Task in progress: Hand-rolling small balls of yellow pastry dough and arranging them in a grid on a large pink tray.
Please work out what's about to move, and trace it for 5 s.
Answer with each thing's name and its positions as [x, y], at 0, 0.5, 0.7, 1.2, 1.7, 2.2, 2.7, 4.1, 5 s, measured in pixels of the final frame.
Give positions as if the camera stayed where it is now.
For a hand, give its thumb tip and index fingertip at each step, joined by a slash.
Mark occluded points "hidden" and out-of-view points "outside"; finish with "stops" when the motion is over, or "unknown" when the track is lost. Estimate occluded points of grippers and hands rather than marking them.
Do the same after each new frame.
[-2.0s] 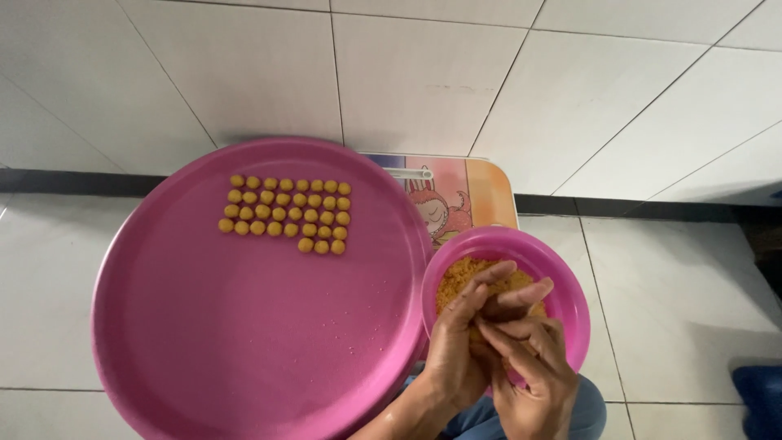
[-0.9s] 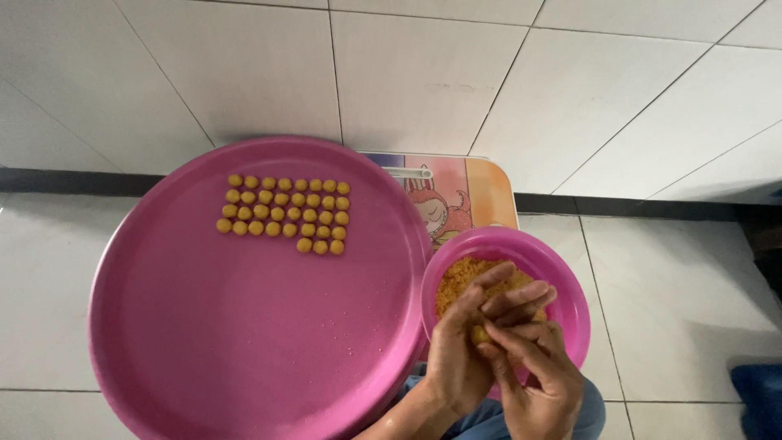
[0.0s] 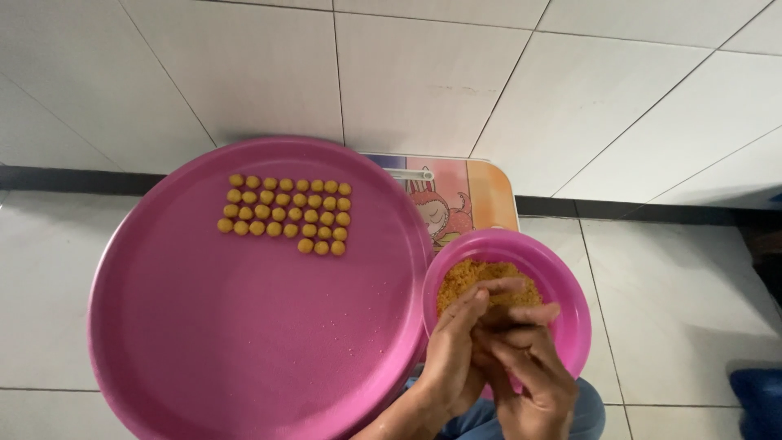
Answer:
left hand: [486, 293]/[515, 289] [483, 288]/[513, 282] [483, 289]/[514, 284] [485, 287]/[516, 275] [490, 289]/[512, 270] [492, 300]/[513, 292] [485, 289]/[513, 273] [469, 283]/[506, 260] [481, 293]/[509, 279]
right hand: [476, 351]/[480, 336] [480, 352]/[481, 325] [472, 349]/[476, 333] [486, 346]/[493, 321] [490, 340]/[496, 314] [479, 351]/[485, 338] [484, 354]/[498, 325] [487, 343]/[496, 327] [482, 345]/[483, 329]

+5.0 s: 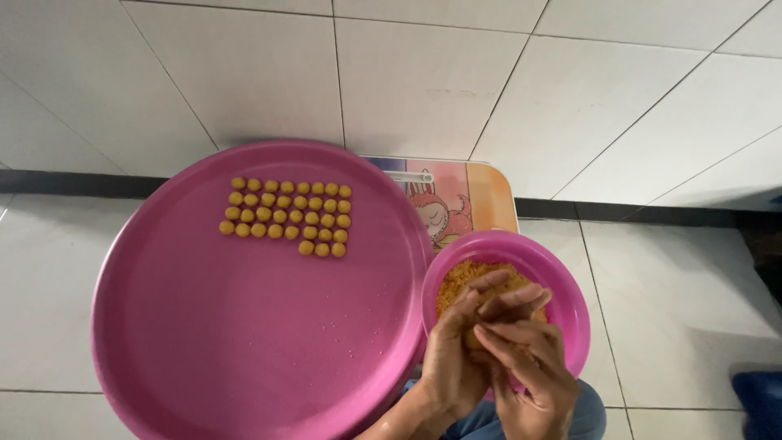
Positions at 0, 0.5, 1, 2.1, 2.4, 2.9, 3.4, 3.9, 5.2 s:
small yellow dough ball: [473, 339] [474, 338] [475, 337] [476, 341] [474, 343] [468, 343] [468, 348] [526, 316] [354, 304]
left hand: [480, 293]/[508, 279] [488, 300]/[504, 279] [481, 290]/[512, 277] [471, 291]/[507, 272] [484, 299]/[507, 277] [471, 293]/[497, 276] [470, 293]/[505, 279] [505, 306]/[525, 283] [243, 360]/[232, 328]
right hand: [481, 345]/[482, 328] [473, 348]/[482, 336] [487, 347]/[479, 328] [483, 348]/[486, 330] [479, 347]/[482, 327] [476, 352]/[475, 327] [477, 355]/[476, 328] [524, 324]/[535, 302] [351, 321]/[360, 286]

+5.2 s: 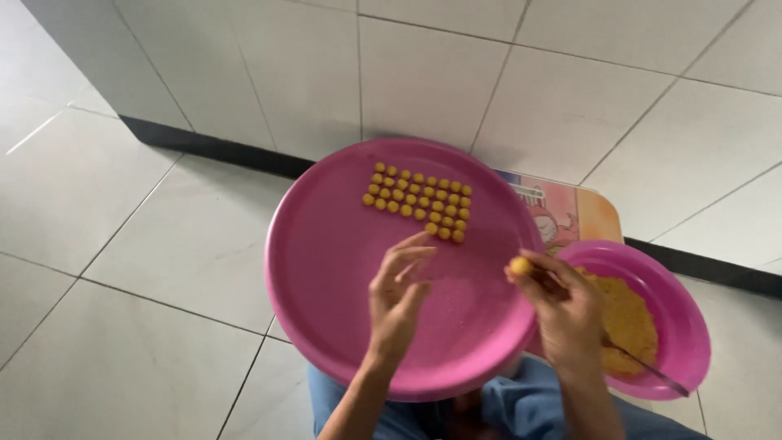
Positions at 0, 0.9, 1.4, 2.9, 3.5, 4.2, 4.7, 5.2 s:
small yellow dough ball: [520, 265] [415, 225] stops
metal spoon: [635, 359] [635, 359] [635, 359] [635, 359] [635, 359] [635, 359] [635, 359] [587, 355]
left hand: [426, 287]/[432, 255] [309, 268]/[314, 250] [322, 275]/[327, 253] [372, 260]/[379, 246] [375, 264]/[382, 249] [488, 297]/[502, 281] [574, 316]/[583, 314] [594, 307]/[597, 302]
right hand: [515, 278]/[525, 253] [414, 232]/[415, 218] [414, 236]/[419, 219] [414, 239]/[422, 226] [415, 228]/[427, 216] unknown

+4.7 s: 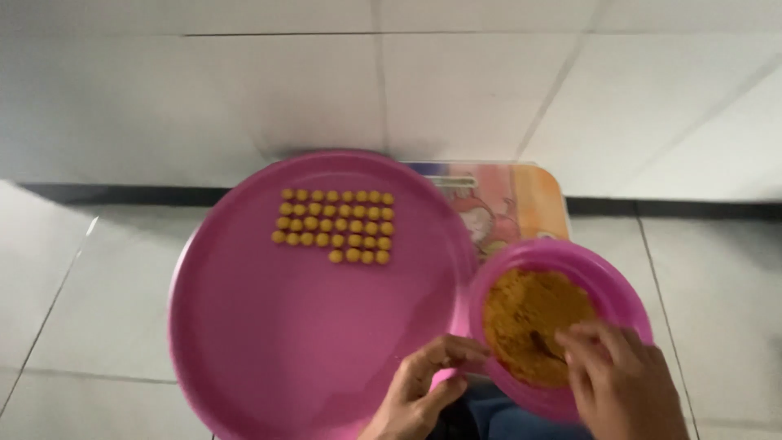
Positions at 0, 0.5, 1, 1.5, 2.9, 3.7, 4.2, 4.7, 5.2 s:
metal spoon: [547, 348] [535, 347] [540, 300] hidden [523, 343] [535, 357] [550, 351] [567, 345] [551, 356]
lump of yellow dough: hidden hidden hidden hidden hidden hidden hidden [549, 338] [533, 344]
left hand: [465, 374]/[482, 360] [489, 354]/[498, 339] [476, 343]/[488, 322] [475, 343]/[485, 323] [479, 347]/[488, 324] [476, 346]/[485, 322] [470, 340]/[483, 317] [502, 304]/[526, 287] [534, 306]/[557, 295]
right hand: [574, 369]/[558, 343] [563, 373]/[552, 361] [569, 323]/[556, 311] [557, 339]/[529, 309] [545, 353]/[535, 345] [538, 367]/[526, 363] [551, 371]/[528, 357] [595, 363]/[576, 346] [574, 389]/[565, 358]

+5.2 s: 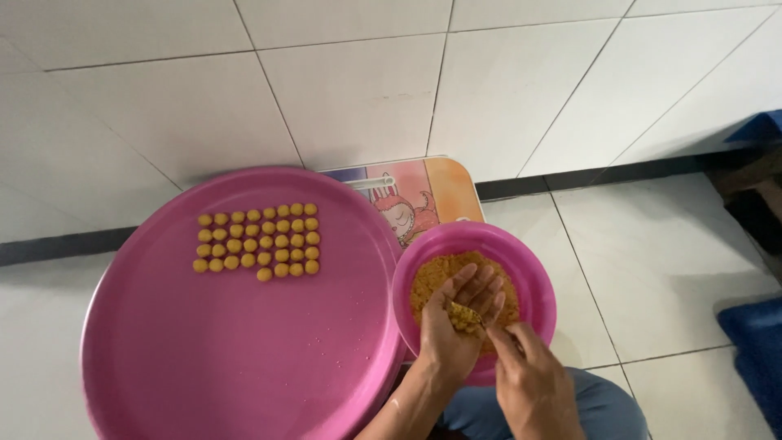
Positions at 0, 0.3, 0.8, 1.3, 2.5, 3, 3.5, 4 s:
metal spoon: [480, 325] [468, 315] [467, 317] [461, 322] [475, 315] [479, 347] [465, 324] [453, 322]
left hand: [457, 281]/[475, 267] [451, 273]/[472, 258] [456, 273]/[468, 254] [449, 266]/[458, 252] [452, 263]/[465, 239] [484, 290]/[495, 267] [459, 267]/[474, 250] [444, 268]/[459, 249]
right hand: [502, 350]/[490, 323] [506, 359]/[485, 332] [508, 363]/[481, 336] [491, 373]/[469, 345] [505, 366]/[491, 334] [530, 363]/[503, 354] [498, 358]/[484, 336] [480, 360]/[464, 340]

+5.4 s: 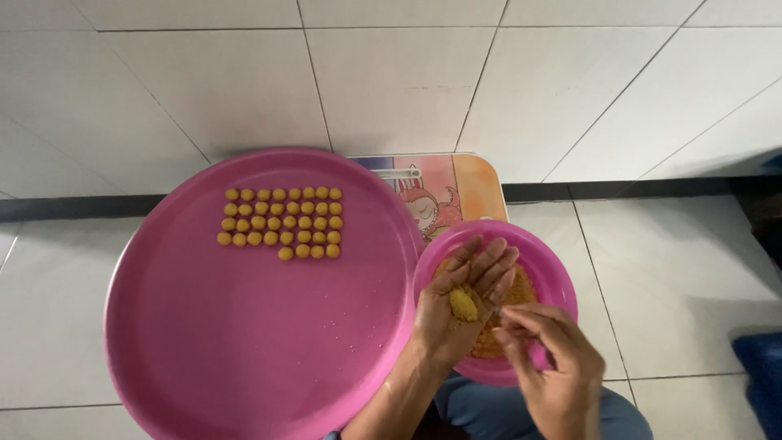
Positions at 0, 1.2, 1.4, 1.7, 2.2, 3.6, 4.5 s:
lump of yellow dough: [463, 304] [478, 305] [481, 305] [480, 309] [475, 311] [471, 313] [477, 319]
left hand: [467, 262]/[484, 238] [480, 270]/[498, 258] [469, 262]/[500, 246] [468, 263]/[501, 253] [480, 270]/[501, 257] [485, 274]/[498, 256] [494, 278]/[504, 264]
right hand: [497, 332]/[504, 309] [470, 317]/[475, 303] [491, 320]/[489, 294] [493, 321]/[487, 290] [492, 326]/[482, 299] [483, 327]/[481, 312] [488, 330]/[485, 305]

